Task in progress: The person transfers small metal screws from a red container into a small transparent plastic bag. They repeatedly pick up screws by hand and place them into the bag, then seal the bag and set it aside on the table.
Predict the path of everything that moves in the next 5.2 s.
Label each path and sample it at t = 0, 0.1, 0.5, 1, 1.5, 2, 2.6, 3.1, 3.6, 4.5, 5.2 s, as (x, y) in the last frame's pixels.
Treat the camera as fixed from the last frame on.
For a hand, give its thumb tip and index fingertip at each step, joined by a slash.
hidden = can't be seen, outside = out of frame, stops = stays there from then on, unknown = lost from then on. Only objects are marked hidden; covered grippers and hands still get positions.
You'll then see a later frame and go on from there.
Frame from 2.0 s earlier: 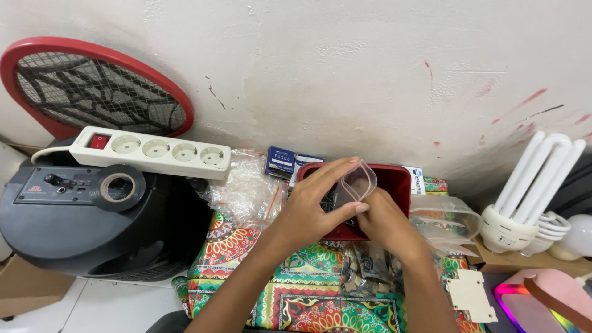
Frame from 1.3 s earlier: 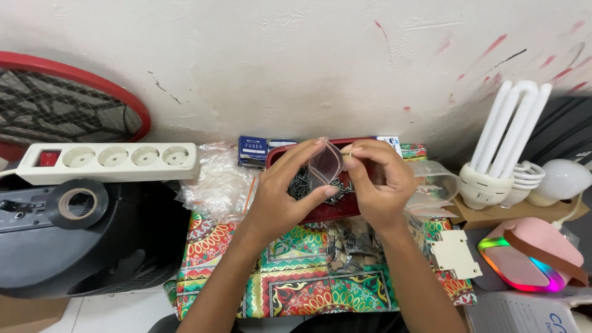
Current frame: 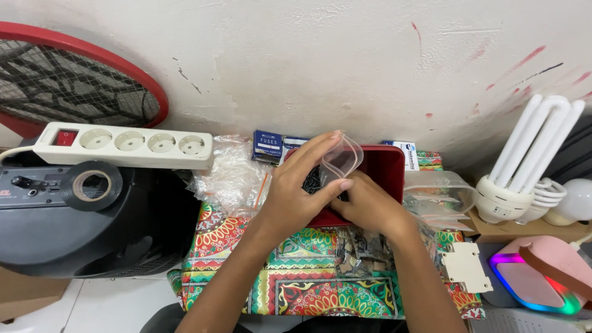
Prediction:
small transparent zip bag: (339, 161) (340, 162) (340, 163) (340, 164) (340, 165) (342, 165) (341, 166) (338, 165) (345, 172) (337, 163) (340, 168)
left hand: (350, 180)/(340, 136) (351, 181)/(341, 136) (350, 181)/(341, 138) (351, 182)/(342, 137) (351, 182)/(343, 139) (354, 185)/(344, 140) (353, 185)/(345, 140) (349, 182)/(338, 138) (358, 192)/(350, 145) (348, 181)/(336, 138) (352, 185)/(344, 142)
right hand: (328, 197)/(324, 181) (332, 200)/(330, 187) (335, 199)/(332, 184) (337, 193)/(336, 190) (339, 194)/(337, 188) (336, 187)/(335, 176) (345, 196)/(340, 188) (346, 162)/(339, 155) (384, 161)/(393, 164) (359, 167)/(339, 165) (355, 194)/(346, 187)

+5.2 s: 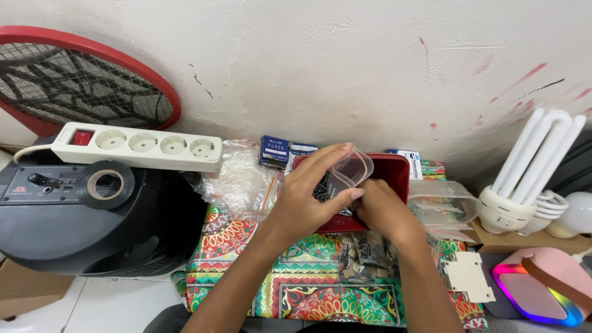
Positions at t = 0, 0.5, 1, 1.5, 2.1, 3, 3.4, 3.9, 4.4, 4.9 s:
left hand: (360, 190)/(353, 148) (358, 189)/(350, 147) (360, 189)/(351, 148) (365, 197)/(360, 156) (364, 197)/(359, 155) (364, 191)/(356, 149) (365, 192)/(357, 151) (361, 190)/(352, 149) (364, 200)/(362, 158) (362, 196)/(357, 152)
right hand: (360, 200)/(351, 193) (349, 195)/(346, 190) (388, 171)/(386, 163) (381, 170)/(384, 164) (394, 157)/(392, 157) (343, 188)/(334, 179) (342, 189)/(334, 181) (347, 183)/(346, 175) (388, 164)/(396, 162) (393, 157)/(384, 158)

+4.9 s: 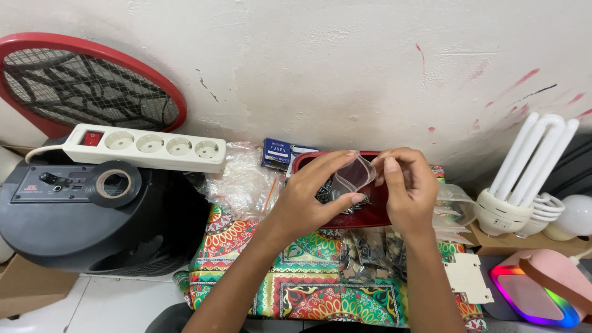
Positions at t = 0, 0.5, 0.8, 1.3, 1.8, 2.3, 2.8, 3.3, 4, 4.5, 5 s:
right hand: (392, 159)/(383, 160) (350, 192)/(339, 175) (352, 196)/(339, 184) (353, 191)/(342, 185) (357, 175)/(354, 170) (388, 164)/(391, 168) (383, 166)/(395, 160) (380, 171)/(396, 166) (388, 160)/(387, 153) (354, 183)/(346, 183) (357, 203)/(343, 184)

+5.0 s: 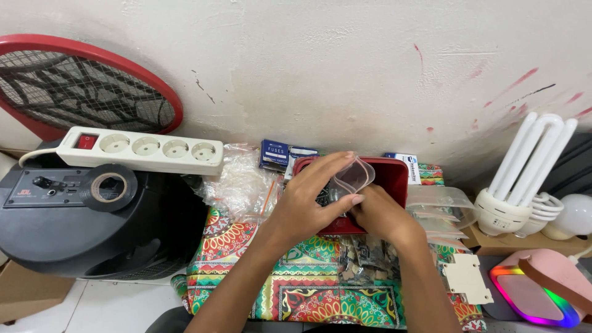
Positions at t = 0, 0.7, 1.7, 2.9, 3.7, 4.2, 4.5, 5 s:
right hand: (356, 204)/(342, 185) (355, 195)/(343, 183) (350, 188)/(345, 181) (377, 179)/(383, 176) (355, 189)/(347, 186) (357, 209)/(347, 195) (357, 208)/(346, 195) (358, 194)/(347, 188)

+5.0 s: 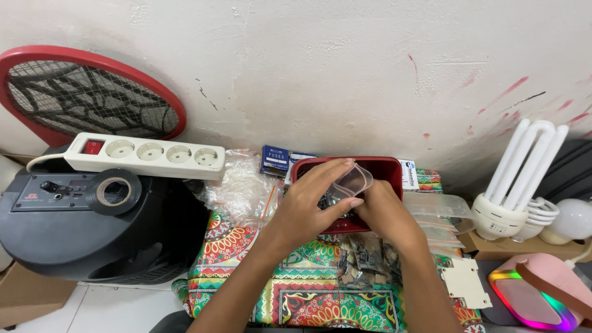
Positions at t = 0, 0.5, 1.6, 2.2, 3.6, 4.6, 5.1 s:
right hand: (355, 198)/(344, 192) (365, 173)/(366, 169) (390, 169)/(399, 168) (380, 170)/(391, 172) (383, 160)/(377, 158) (350, 204)/(336, 182) (344, 204)/(336, 182)

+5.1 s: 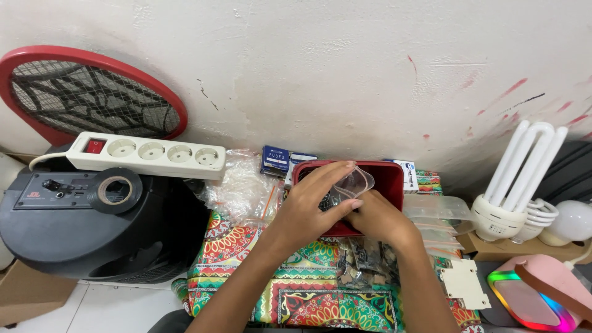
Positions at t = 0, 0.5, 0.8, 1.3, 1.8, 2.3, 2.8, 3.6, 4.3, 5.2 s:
small transparent zip bag: (352, 186) (351, 185) (351, 186) (348, 184) (348, 182) (350, 185) (348, 183) (363, 158) (369, 171) (369, 173)
left hand: (359, 201)/(355, 166) (358, 201)/(354, 165) (359, 201)/(355, 165) (358, 197)/(353, 163) (357, 196)/(351, 162) (358, 199)/(353, 166) (355, 196)/(350, 161) (352, 191)/(342, 155) (350, 190)/(353, 180) (354, 194)/(351, 168)
right hand: (344, 205)/(337, 182) (343, 210)/(340, 188) (344, 208)/(337, 185) (356, 180)/(345, 179) (383, 164)/(384, 158) (382, 167)/(376, 159) (351, 179)/(341, 163) (369, 172)/(369, 174) (366, 178)/(364, 175) (377, 170)/(368, 172)

